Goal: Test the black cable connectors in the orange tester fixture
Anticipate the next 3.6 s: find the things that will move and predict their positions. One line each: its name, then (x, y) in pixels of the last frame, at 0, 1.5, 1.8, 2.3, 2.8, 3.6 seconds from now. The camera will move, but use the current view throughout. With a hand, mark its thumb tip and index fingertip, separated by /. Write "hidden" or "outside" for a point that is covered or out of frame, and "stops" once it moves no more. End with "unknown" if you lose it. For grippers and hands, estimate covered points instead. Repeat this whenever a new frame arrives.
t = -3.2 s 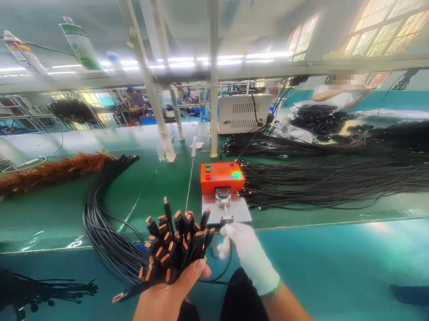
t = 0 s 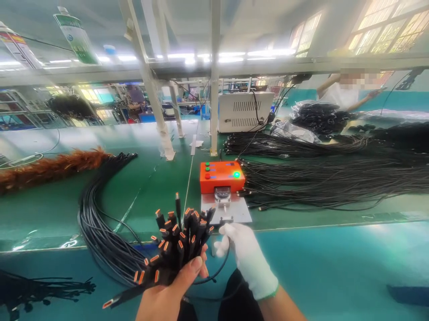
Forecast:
bundle of black cables with orange-tipped connectors: (174, 250) (170, 255) (179, 246) (185, 248) (175, 251) (181, 245)
single black cable: (227, 255) (229, 262) (234, 262) (216, 260) (228, 264) (229, 272)
left hand: (200, 253)/(201, 244) (197, 256)/(197, 249) (202, 254)/(203, 248) (210, 254)/(200, 231) (201, 254)/(201, 249) (205, 254)/(201, 233)
right hand: (225, 225)/(220, 232) (224, 223)/(223, 233) (226, 238)/(227, 249) (225, 241)/(217, 243) (227, 230)/(224, 237) (226, 241)/(225, 247)

